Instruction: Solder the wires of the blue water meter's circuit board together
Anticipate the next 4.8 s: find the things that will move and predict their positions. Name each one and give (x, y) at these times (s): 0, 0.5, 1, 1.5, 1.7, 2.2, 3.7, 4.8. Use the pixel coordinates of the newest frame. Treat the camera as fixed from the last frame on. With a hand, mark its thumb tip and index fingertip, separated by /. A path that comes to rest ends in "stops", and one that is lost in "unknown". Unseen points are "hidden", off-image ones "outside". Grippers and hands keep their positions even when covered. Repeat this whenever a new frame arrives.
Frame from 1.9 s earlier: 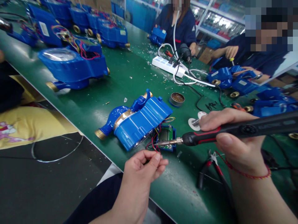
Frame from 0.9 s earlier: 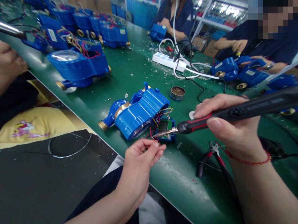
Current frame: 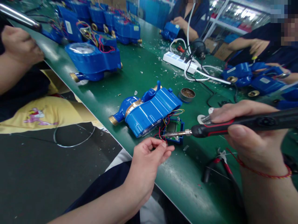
black and red soldering iron: (242, 124) (244, 126) (250, 126) (252, 126) (252, 125) (253, 126) (249, 125) (258, 125)
right hand: (224, 127)/(217, 121) (217, 128)/(212, 125) (221, 129)/(214, 124) (221, 129)/(216, 124) (222, 129)/(215, 125) (221, 129)/(213, 126) (219, 129)/(213, 127) (229, 128)/(221, 124)

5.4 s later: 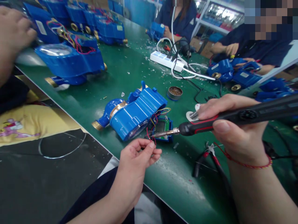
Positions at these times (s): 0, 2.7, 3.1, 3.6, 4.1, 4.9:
black and red soldering iron: (234, 118) (219, 156) (188, 143) (190, 142) (214, 143) (220, 148)
green circuit board with display and wires: (162, 129) (164, 130) (163, 127) (165, 127) (179, 126) (180, 125)
left hand: (159, 143)/(151, 145) (164, 153)/(160, 146) (160, 157)/(147, 151) (152, 143)/(152, 142) (170, 133)/(167, 137) (172, 135)/(170, 138)
right hand: (210, 123)/(202, 120) (192, 167)/(200, 162) (165, 149)/(171, 145) (171, 143)/(177, 141) (189, 141)/(203, 139) (187, 144)/(207, 146)

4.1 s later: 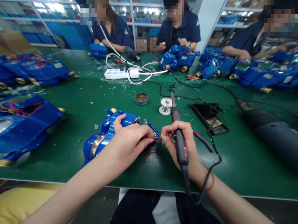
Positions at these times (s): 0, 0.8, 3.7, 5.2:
black and red soldering iron: (178, 129) (181, 131) (218, 109) (218, 109)
green circuit board with display and wires: (153, 130) (152, 129) (148, 137) (147, 136)
left hand: (150, 139)/(150, 143) (151, 139)/(151, 142) (151, 161)/(151, 159) (144, 151)/(141, 158)
right hand: (164, 137)/(169, 131) (164, 140)/(172, 136) (214, 142)/(214, 137) (152, 162)/(149, 164)

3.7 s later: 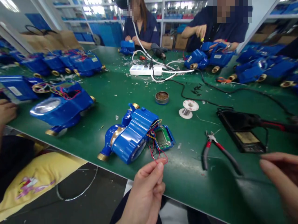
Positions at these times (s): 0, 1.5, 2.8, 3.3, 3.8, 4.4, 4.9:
left hand: (165, 164)/(164, 161) (159, 152)/(153, 157) (161, 155)/(154, 155) (159, 154)/(154, 153) (158, 153)/(154, 153) (152, 168)/(153, 176) (161, 165)/(157, 158)
right hand: (247, 162)/(246, 156) (165, 164)/(161, 166) (167, 160)/(163, 164) (163, 161)/(161, 160) (167, 165)/(161, 157) (169, 161)/(166, 160) (165, 168)/(163, 172)

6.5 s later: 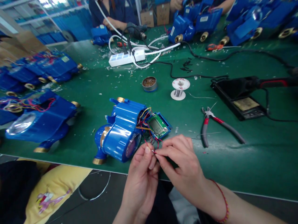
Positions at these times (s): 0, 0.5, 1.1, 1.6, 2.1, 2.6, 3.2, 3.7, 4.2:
green circuit board with display and wires: (159, 126) (159, 126) (158, 127) (159, 127) (159, 127) (158, 127) (154, 126) (152, 125) (152, 128)
left hand: (155, 147)/(151, 151) (155, 151)/(151, 155) (155, 152)/(155, 152) (153, 152)/(154, 152) (155, 146)/(150, 151) (155, 148)/(152, 147) (155, 153)/(153, 152) (156, 154)/(158, 148) (162, 157)/(166, 150)
right hand: (159, 154)/(157, 158) (165, 163)/(160, 164) (164, 157)/(159, 157) (162, 156)/(159, 158) (165, 148)/(165, 154) (165, 150)/(165, 156) (157, 143)/(152, 144) (146, 133)/(150, 140) (145, 135)/(148, 141)

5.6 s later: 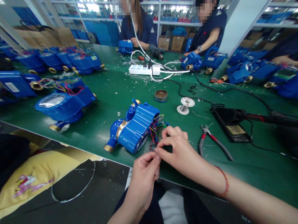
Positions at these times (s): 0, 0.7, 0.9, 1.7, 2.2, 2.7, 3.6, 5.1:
green circuit board with display and wires: (162, 131) (165, 130) (165, 129) (167, 129) (166, 129) (167, 130) (169, 131) (164, 144)
left hand: (165, 154)/(161, 159) (152, 149)/(156, 145) (147, 150)/(149, 147) (154, 149)/(153, 146) (157, 146)/(157, 142) (157, 135)/(159, 133) (159, 130)/(160, 133) (151, 156)/(148, 159)
right hand: (157, 147)/(158, 153) (162, 142)/(160, 136) (162, 140)/(162, 139) (177, 137)/(177, 143) (177, 141)/(177, 144) (174, 142)/(177, 144) (182, 139)/(182, 143) (160, 143)/(161, 149)

